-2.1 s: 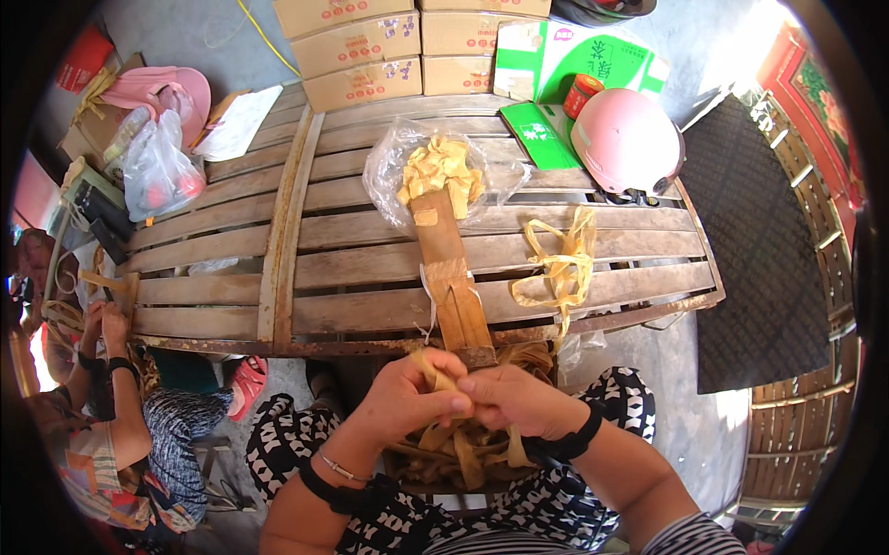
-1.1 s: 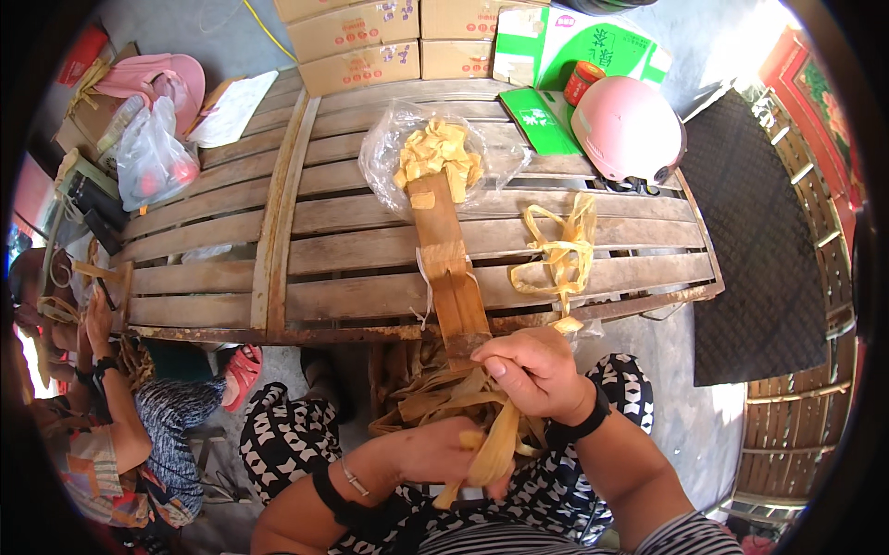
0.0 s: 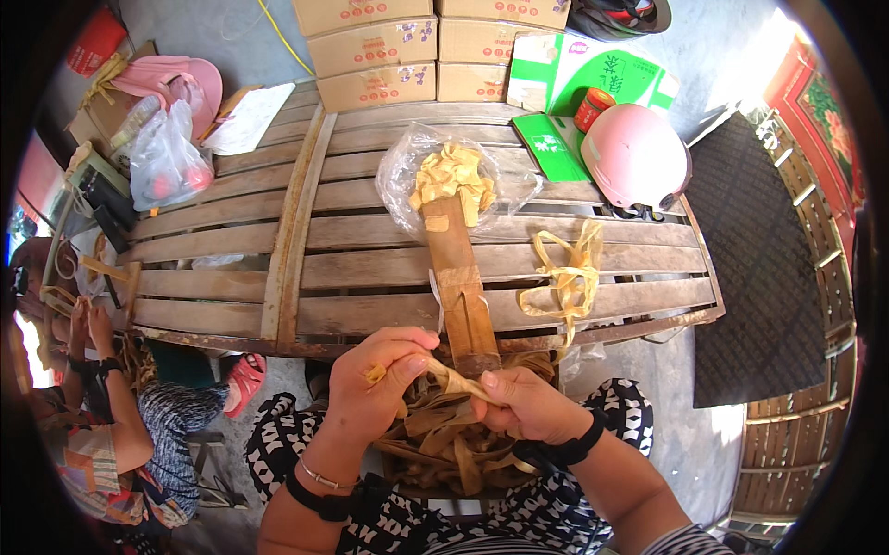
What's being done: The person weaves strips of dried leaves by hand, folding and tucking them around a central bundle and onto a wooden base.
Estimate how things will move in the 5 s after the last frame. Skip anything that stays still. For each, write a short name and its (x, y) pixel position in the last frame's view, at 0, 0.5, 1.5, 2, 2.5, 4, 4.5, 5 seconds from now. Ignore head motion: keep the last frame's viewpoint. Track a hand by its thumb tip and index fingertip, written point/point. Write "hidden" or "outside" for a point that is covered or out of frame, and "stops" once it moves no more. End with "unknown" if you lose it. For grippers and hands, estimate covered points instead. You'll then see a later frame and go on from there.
bundle of folded yellow leaf strips: (389, 380) (414, 362) (452, 431) (448, 410) (422, 389) (438, 393) (390, 390) (438, 397)
long yellow dried leaf strip: (461, 383) (468, 356) (462, 423) (467, 392) (461, 392) (458, 379) (461, 387) (475, 395)
left hand: (426, 368)/(428, 354) (452, 360)/(450, 355) (481, 423)/(482, 402) (459, 395)/(461, 387) (454, 392)/(455, 377) (463, 396)/(455, 374) (426, 370)/(429, 365) (471, 405)/(472, 389)
right hand: (487, 383)/(481, 423) (490, 359)/(500, 359) (463, 423)/(458, 431) (470, 395)/(474, 402) (475, 387)/(479, 415) (472, 385)/(462, 390) (486, 374)/(478, 418) (485, 384)/(486, 397)

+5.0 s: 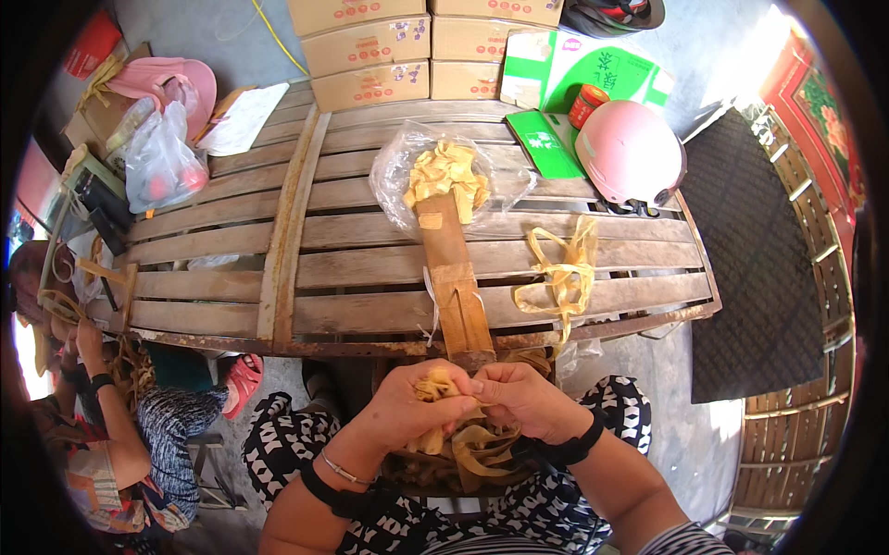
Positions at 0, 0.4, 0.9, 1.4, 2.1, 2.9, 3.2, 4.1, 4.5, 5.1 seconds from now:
bundle of folded yellow leaf strips: (435, 395) (418, 353) (455, 455) (463, 422) (394, 392) (428, 361) (413, 372) (445, 416) (448, 404) (402, 384)
long yellow dried leaf strip: (472, 393) (462, 340) (480, 435) (475, 406) (456, 390) (464, 342) (477, 342) (455, 406) (456, 389) (446, 375)
left hand: (468, 403)/(469, 387) (445, 341)/(445, 334) (485, 404)/(493, 410) (475, 410)/(489, 389) (423, 371)/(428, 371) (447, 342)/(445, 339) (430, 342)/(425, 351) (464, 404)/(469, 395) (452, 401)/(457, 386) (432, 371)/(433, 365)
right hand: (482, 382)/(483, 395) (489, 335)/(501, 334) (466, 414)/(474, 407) (468, 413)/(471, 419) (488, 383)/(479, 425) (488, 340)/(496, 338) (497, 343)/(500, 336) (452, 408)/(435, 412) (458, 414)/(466, 402) (483, 381)/(483, 421)

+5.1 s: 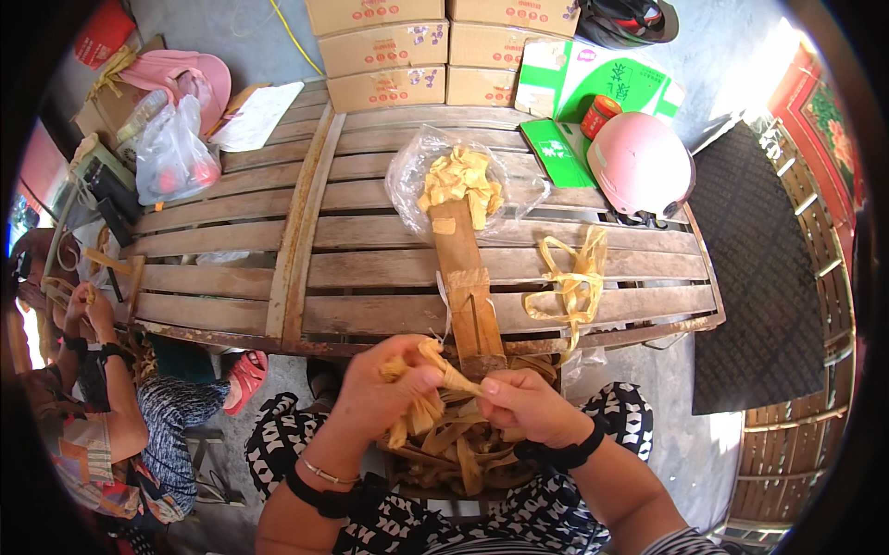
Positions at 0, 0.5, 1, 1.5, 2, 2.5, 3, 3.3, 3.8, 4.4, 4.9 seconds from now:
bundle of folded yellow leaf strips: (411, 386) (430, 359) (420, 377) (471, 454) (466, 449) (453, 393) (459, 409) (460, 408) (461, 414) (431, 386) (428, 348)
long yellow dried leaf strip: (456, 377) (468, 345) (457, 385) (484, 426) (470, 445) (470, 387) (472, 406) (468, 403) (472, 403) (461, 400) (474, 341)
left hand: (442, 374)/(443, 368) (453, 343)/(450, 343) (453, 363)/(454, 360) (507, 459)/(525, 434) (481, 449)/(466, 434) (477, 394)/(472, 373) (471, 412)/(472, 407) (469, 414)/(475, 405) (467, 404)/(471, 402) (453, 389)/(457, 381) (463, 341)/(455, 340)
right hand: (491, 384)/(490, 424) (495, 345)/(512, 343) (468, 403)/(487, 398) (494, 393)/(500, 401) (446, 448)/(438, 450) (496, 384)/(494, 363) (488, 406)/(500, 400) (474, 410)/(476, 404) (476, 399)/(467, 408) (484, 398)/(474, 428) (498, 341)/(514, 337)

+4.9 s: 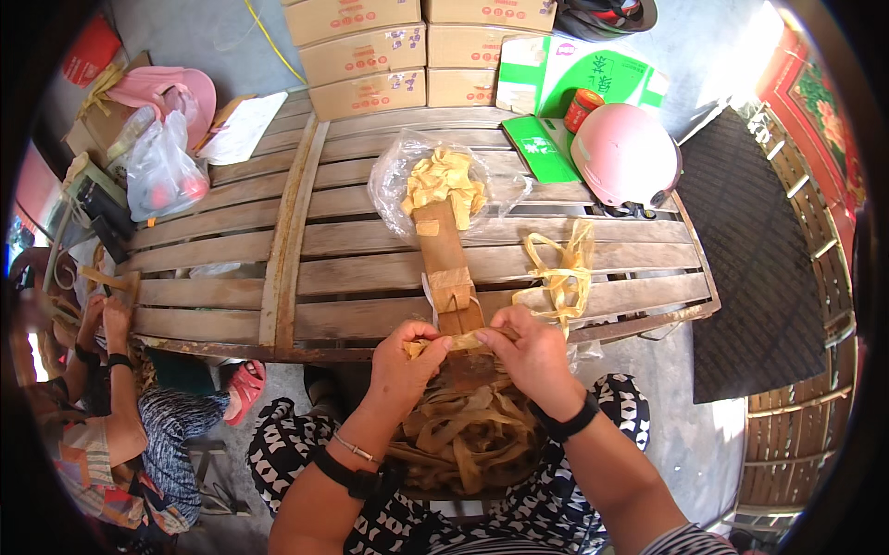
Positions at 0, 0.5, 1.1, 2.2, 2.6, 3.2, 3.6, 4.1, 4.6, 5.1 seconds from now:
bundle of folded yellow leaf strips: (418, 350) (428, 399) (452, 420) (402, 385) (414, 371) (398, 361) (414, 386) (439, 460) (435, 398) (410, 406)
long yellow dried leaf strip: (464, 341) (463, 372) (462, 414) (450, 382) (462, 357) (678, 384) (453, 376) (471, 420) (448, 387) (452, 402)
left hand: (452, 341)/(445, 341) (456, 390)/(468, 381) (463, 432)/(478, 398) (428, 373)/(428, 359) (445, 355)/(445, 358) (410, 330)/(421, 325) (445, 371)/(465, 368) (487, 467)/(502, 451) (467, 397)/(460, 373) (432, 383)/(435, 385)
right hand: (487, 340)/(503, 336) (472, 393)/(460, 378) (461, 409)/(467, 425) (481, 380)/(466, 419) (488, 358)/(497, 361) (793, 409)/(780, 417) (472, 386)/(466, 365) (479, 386)/(475, 384) (462, 388)/(456, 389) (469, 394)/(469, 423)

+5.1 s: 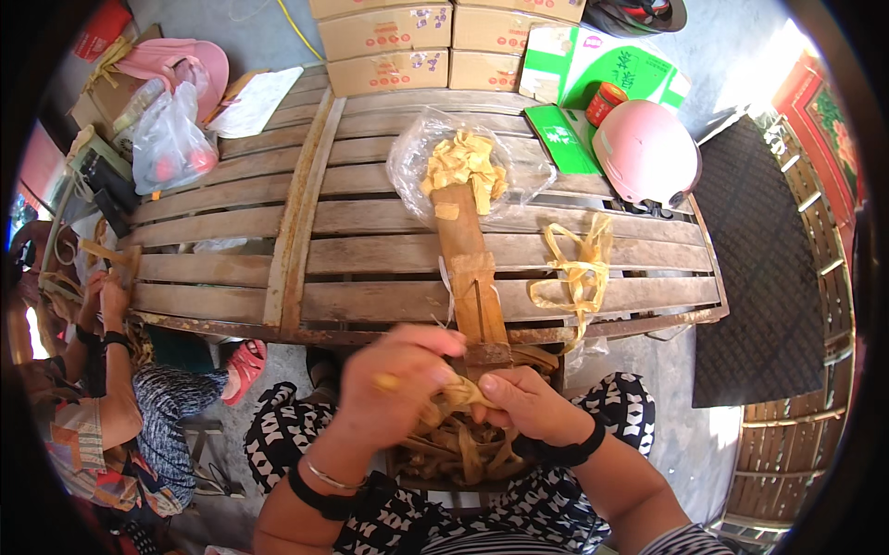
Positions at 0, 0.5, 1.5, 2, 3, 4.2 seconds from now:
bundle of folded yellow leaf strips: (424, 395) (418, 374) (437, 447) (424, 394) (428, 385) (459, 390)
long yellow dried leaf strip: (467, 393) (474, 366) (489, 372) (473, 380) (491, 365) (473, 379)
left hand: (447, 372)/(451, 374) (461, 366)/(461, 360) (498, 454)/(518, 438) (445, 365)/(458, 347) (451, 369)/(459, 360) (468, 384)/(476, 359)
right hand: (484, 385)/(481, 414) (492, 367)/(496, 376) (481, 385)/(485, 386) (491, 368)/(496, 359) (518, 349)/(526, 345) (489, 379)/(481, 378)

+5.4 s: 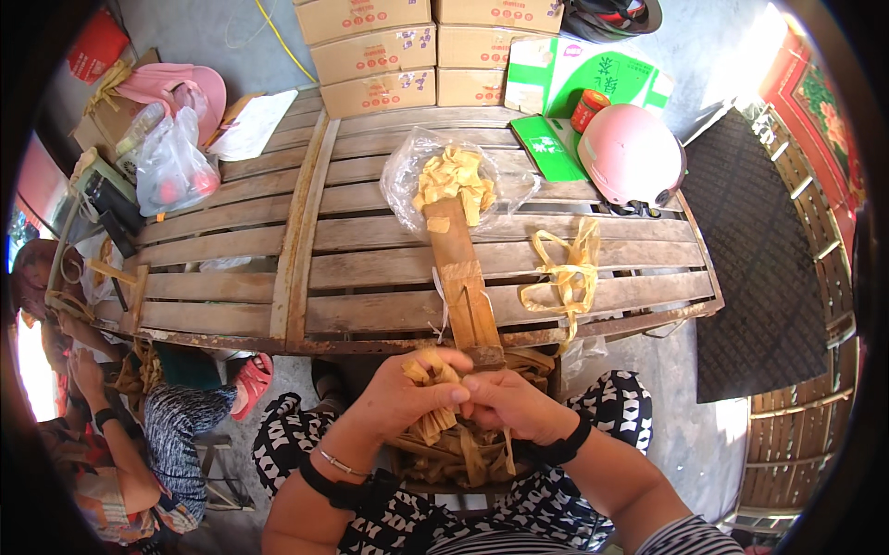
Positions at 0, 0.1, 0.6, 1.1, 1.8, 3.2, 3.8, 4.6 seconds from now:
bundle of folded yellow leaf strips: (431, 391) (423, 386) (477, 425) (447, 406) (484, 463) (429, 392) (434, 380) (435, 356)
long yellow dried leaf strip: (463, 388) (460, 388) (527, 346) (474, 399) (510, 430) (473, 379) (472, 376) (472, 336)
left hand: (460, 381)/(462, 374) (459, 380)/(458, 372) (505, 406)/(509, 402) (467, 372)/(475, 388) (526, 437)/(537, 450) (451, 374)/(458, 373) (454, 357)/(469, 341) (456, 339)/(454, 334)
right hand: (473, 380)/(472, 419) (473, 386)/(476, 421) (539, 330)/(526, 328) (481, 402)/(489, 397) (508, 353)/(515, 365) (493, 360)/(485, 369) (496, 373)/(496, 377) (492, 336)/(499, 329)

